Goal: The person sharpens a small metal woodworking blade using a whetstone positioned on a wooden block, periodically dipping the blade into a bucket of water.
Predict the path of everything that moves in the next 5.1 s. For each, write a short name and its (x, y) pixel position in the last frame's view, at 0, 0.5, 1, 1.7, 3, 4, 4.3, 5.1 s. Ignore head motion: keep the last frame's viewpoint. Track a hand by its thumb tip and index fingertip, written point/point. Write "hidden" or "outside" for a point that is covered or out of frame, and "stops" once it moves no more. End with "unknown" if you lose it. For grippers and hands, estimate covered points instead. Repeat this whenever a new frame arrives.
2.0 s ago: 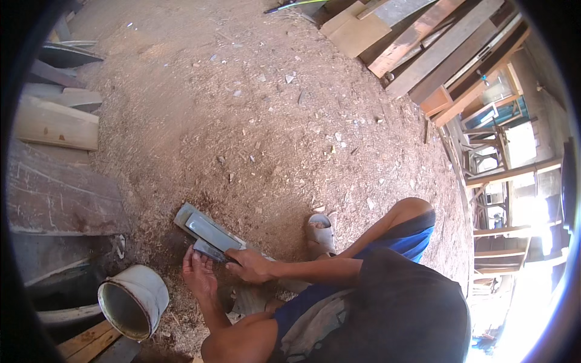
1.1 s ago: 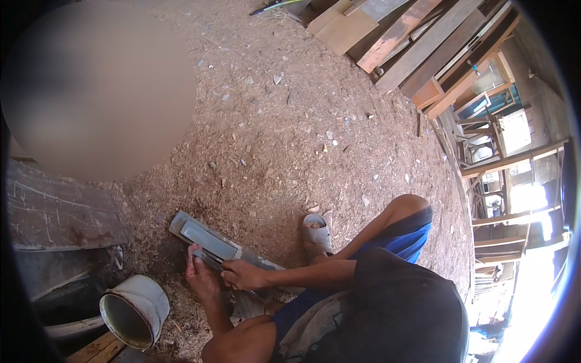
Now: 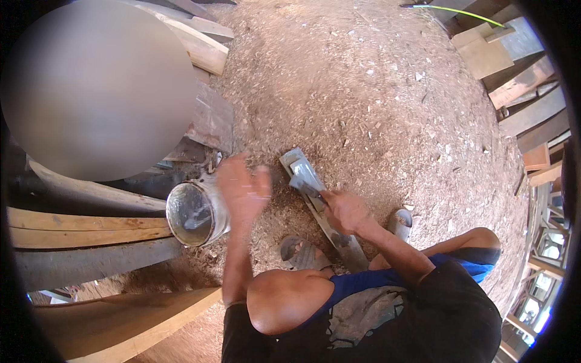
metal chisel with dark handle: (317, 195) (314, 203) (315, 197) (308, 201) (412, 162) (395, 160) (389, 154) (388, 144)
left hand: (261, 169)/(247, 154) (264, 165)/(246, 156) (283, 174)/(289, 180) (291, 182)/(291, 169) (350, 140)/(342, 127) (338, 134)/(330, 116) (328, 135)/(321, 118) (339, 140)/(331, 131)
right hand: (327, 207)/(325, 195) (324, 216)/(322, 203) (322, 209)/(323, 196) (309, 209)/(307, 215) (418, 176)/(414, 161) (400, 171)/(395, 157) (397, 165)/(390, 148) (393, 159)/(387, 135)

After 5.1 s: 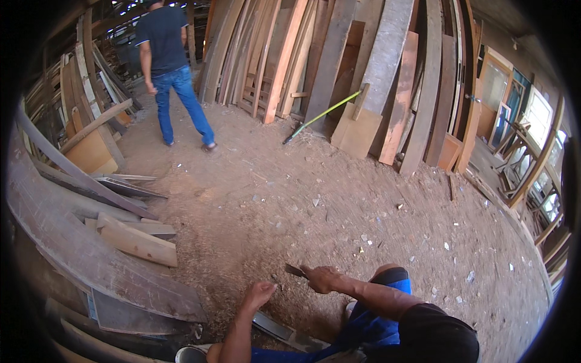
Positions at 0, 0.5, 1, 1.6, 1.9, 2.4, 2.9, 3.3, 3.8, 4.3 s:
metal chisel with dark handle: (305, 275) (306, 280) (312, 288) (280, 280) (276, 278) (287, 276) (277, 279) (283, 276) (286, 276) (283, 282)
left hand: (274, 289)/(267, 284) (290, 270)/(293, 272) (292, 269)/(296, 274) (257, 270)/(260, 271) (250, 266)/(253, 269) (255, 262)/(263, 265) (259, 266)/(255, 257) (265, 263)/(263, 256) (269, 259)/(273, 259) (267, 263)/(269, 265)
right hand: (313, 282)/(301, 269) (321, 297)/(311, 276) (327, 304)/(319, 288) (296, 296)/(282, 275) (289, 292)/(281, 275) (297, 287)/(293, 275) (281, 292)/(283, 287) (288, 289)/(289, 284) (292, 286)/(292, 278) (419, 181)/(427, 180)

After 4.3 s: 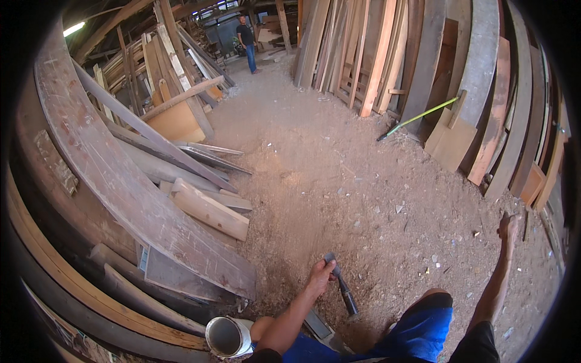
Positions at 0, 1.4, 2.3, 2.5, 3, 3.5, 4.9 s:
metal chisel with dark handle: (342, 283) (353, 272) (355, 271) (358, 273) (359, 274) (358, 275) (355, 268)
left hand: (334, 260)/(335, 262) (324, 258)/(327, 260) (323, 257)/(323, 259) (322, 257)/(323, 258) (327, 262)/(326, 262) (328, 260)/(327, 261) (338, 265)/(344, 269)
right hand: (501, 212)/(509, 214) (365, 283)/(358, 269) (370, 282)/(365, 273) (372, 281)/(368, 274) (373, 282)/(367, 272) (373, 283)/(367, 274) (363, 282)/(360, 266)

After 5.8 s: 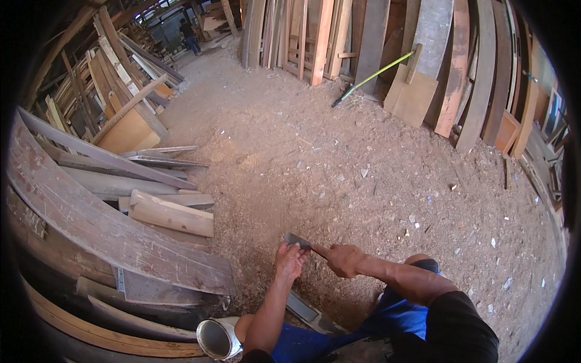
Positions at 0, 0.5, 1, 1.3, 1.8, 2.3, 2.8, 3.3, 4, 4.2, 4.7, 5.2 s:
metal chisel with dark handle: (314, 249) (317, 251) (320, 250) (319, 248) (322, 249) (338, 242) (344, 248) (345, 248) (503, 225) (537, 189) (559, 167) (544, 189)
left hand: (297, 242)/(295, 238) (284, 238)/(287, 238) (287, 238)/(290, 239) (287, 236)/(290, 236) (283, 236)/(288, 237) (277, 240)/(280, 238) (268, 238)/(268, 236) (209, 316)/(205, 310) (291, 269)/(290, 259) (291, 269)/(289, 259) (288, 270)/(285, 260) (283, 270)/(278, 260)
right hand: (335, 266)/(316, 244) (339, 266)/(319, 246) (342, 265)/(320, 247) (343, 263)/(321, 246) (343, 262)/(324, 245) (352, 257)/(333, 240) (358, 260)/(337, 244) (362, 259)/(341, 243) (496, 232)/(504, 216) (527, 202)/(528, 197) (552, 185)/(552, 183) (533, 208)/(534, 209)

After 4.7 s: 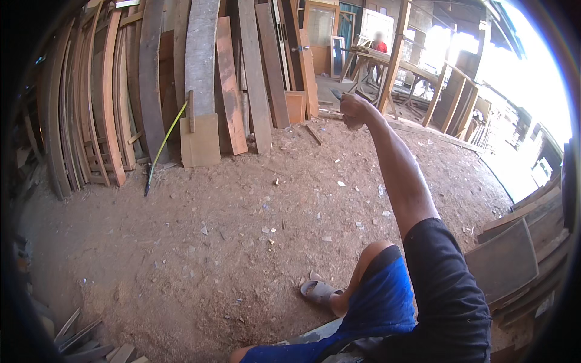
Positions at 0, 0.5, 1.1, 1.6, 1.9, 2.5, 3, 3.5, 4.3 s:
metal chisel with dark handle: (344, 102) (341, 125) (305, 221) (294, 239) (262, 252) (238, 296) (233, 293) (260, 323) (280, 348)
left hand: (226, 343)/(216, 340) (224, 347)/(213, 344) (225, 353)/(213, 352) (225, 361)/(212, 362) outside outside outside outside (281, 349)/(267, 349)
right hand: (346, 118)/(345, 116) (341, 143)/(343, 143) (313, 227)/(303, 217) (301, 242)/(289, 230) (274, 255)/(263, 247) (244, 290)/(243, 290) (243, 287)/(240, 283) (276, 321)/(259, 320) (294, 344)/(272, 343)

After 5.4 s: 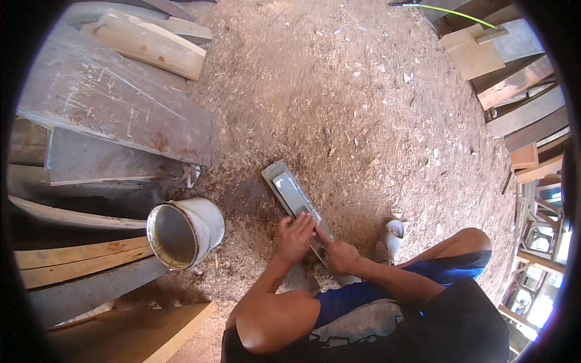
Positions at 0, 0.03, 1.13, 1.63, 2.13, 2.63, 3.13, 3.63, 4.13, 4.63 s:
metal chisel with dark handle: (318, 238) (315, 231) (290, 179) (292, 177) (291, 179) (294, 181) (297, 188) (302, 164) (295, 202) (301, 204)
left hand: (308, 220)/(306, 208) (306, 218)/(304, 206) (286, 177)/(284, 162) (287, 176)/(284, 161) (287, 177)/(282, 162) (289, 183)/(284, 168) (293, 190)/(287, 173) (289, 167)/(278, 148) (289, 195)/(293, 191) (270, 180)/(274, 180)
right hand: (323, 245)/(319, 215) (322, 244)/(317, 214) (299, 200)/(296, 167) (300, 196)/(294, 168) (299, 196)/(294, 169) (300, 201)/(296, 174) (306, 206)/(301, 180) (309, 183)/(310, 161) (306, 219)/(308, 200) (314, 221)/(305, 194)

